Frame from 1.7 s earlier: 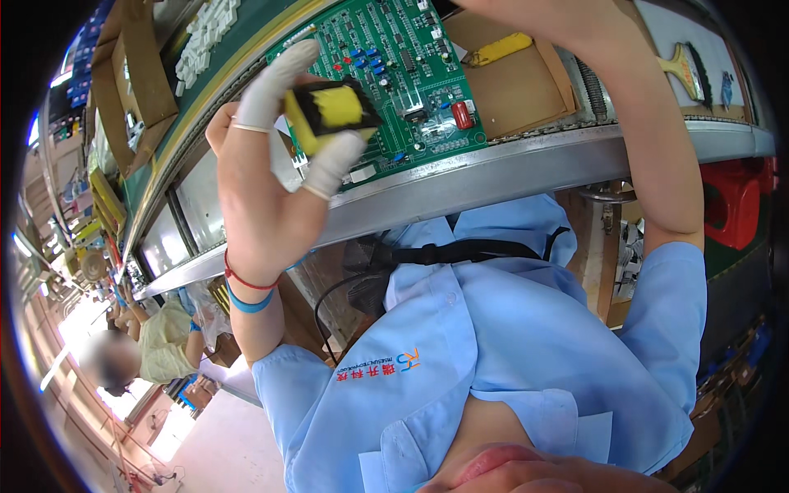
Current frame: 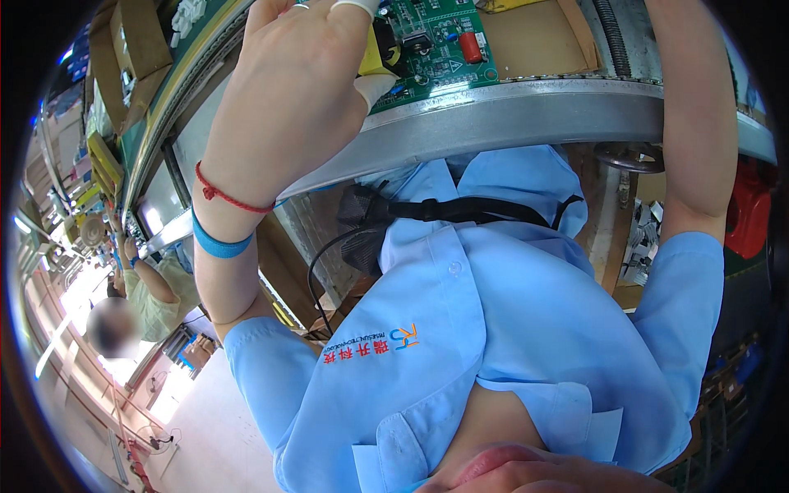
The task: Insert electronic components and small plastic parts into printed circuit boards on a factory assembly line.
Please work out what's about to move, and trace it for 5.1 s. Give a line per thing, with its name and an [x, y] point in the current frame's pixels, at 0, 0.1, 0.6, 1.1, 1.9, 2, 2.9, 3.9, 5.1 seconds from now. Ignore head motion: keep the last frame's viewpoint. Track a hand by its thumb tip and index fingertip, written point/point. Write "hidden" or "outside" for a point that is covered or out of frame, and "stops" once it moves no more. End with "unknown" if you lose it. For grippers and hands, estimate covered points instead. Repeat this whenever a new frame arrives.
yellow and black transformer: [377, 47] [377, 47] [367, 58] [358, 69] stops
cardboard tray of yellow transformers: [245, 281] [245, 281] [245, 281] [245, 281] [245, 281] [245, 281] [245, 281] [266, 264] [268, 266]
yellow and black transformer: hidden hidden hidden [232, 260] [215, 261] [215, 259] [211, 260] hidden hidden
left hand: [360, 83]/outside [352, 82]/outside [358, 72]/[351, 25] [231, 259]/[232, 256] [209, 267]/[204, 264] [209, 265]/[203, 261] [213, 256]/[203, 254] [238, 297]/[232, 299] [270, 307]/[276, 314]

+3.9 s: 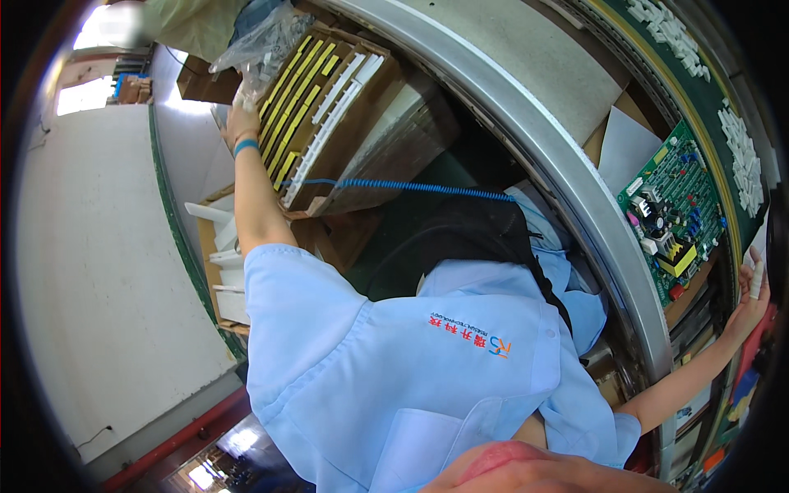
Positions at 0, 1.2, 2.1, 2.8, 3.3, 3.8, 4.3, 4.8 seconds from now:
cardboard tray of yellow transformers: [314, 117] [307, 118] [311, 124] [308, 116] [305, 116] [302, 112] [299, 109] [302, 115]
left hand: [250, 103]/[241, 98] [258, 145]/[251, 156] [283, 66]/[279, 64] [239, 153]/[235, 163] [260, 190]/[254, 200] [289, 154]/[271, 143] [367, 98]/[353, 87] [365, 94]/[360, 77]
right hand: [759, 269]/[757, 252] [754, 343]/[762, 322] [343, 210]/[359, 211] [363, 70]/[380, 61] [351, 100]/[374, 79] [396, 87]/[412, 62] [402, 84]/[406, 53] [397, 83]/[404, 60]

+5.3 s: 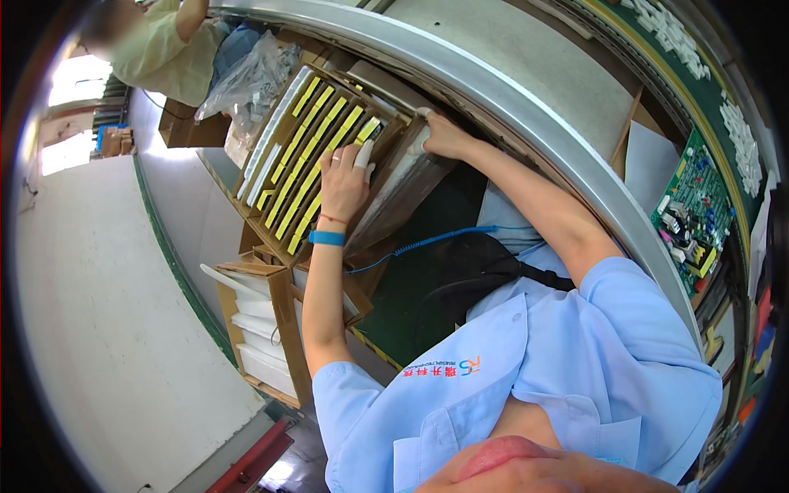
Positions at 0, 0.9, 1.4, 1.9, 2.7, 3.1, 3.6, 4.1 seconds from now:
cardboard tray of yellow transformers: [318, 160] [326, 161] [335, 156] stops
yellow and black transformer: [369, 129] [386, 118] [386, 117] [385, 116] [378, 118] [391, 115] stops
left hand: [369, 165]/[369, 143] [394, 135]/[387, 127] [375, 131]/[387, 107] [376, 139]/[375, 116] [370, 135]/[368, 104] [379, 134]/[382, 104] [368, 156]/[370, 138] [358, 152]/[345, 133]
right hand: [410, 151]/[419, 111] [393, 202]/[391, 177] [434, 193]/[429, 176] stops

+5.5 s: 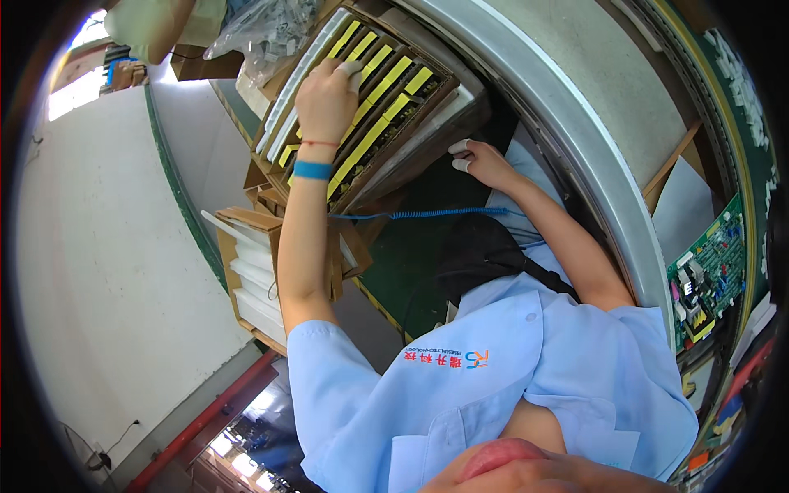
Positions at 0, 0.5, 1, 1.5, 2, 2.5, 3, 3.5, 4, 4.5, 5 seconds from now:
cardboard tray of yellow transformers: [355, 113] [355, 113] [355, 113] [355, 113] [355, 113] [349, 127] [350, 130] [338, 131] [362, 116] [348, 124] [352, 119]
yellow and black transformer: [399, 68] [386, 62] [368, 54] [387, 68] [363, 69] [363, 69] hidden hidden hidden hidden hidden
left hand: [359, 73]/[358, 69] [389, 73]/[397, 57] [360, 64]/[360, 37] [381, 76]/[388, 52] [262, 102]/[251, 88] [271, 159]/[271, 169] [308, 209]/[291, 201] [264, 98]/[260, 90] [283, 73]/[276, 75] [265, 148]/[264, 156] [274, 177]/[274, 181]
right hand: [454, 164]/[451, 152] [456, 164]/[453, 152] [455, 164]/[452, 152] [457, 164]/[454, 152] [442, 151]/[441, 137] [391, 155]/[413, 127] [430, 174]/[433, 157] [423, 183]/[427, 157] [465, 165]/[439, 169] [469, 102]/[453, 92] [427, 148]/[436, 140]

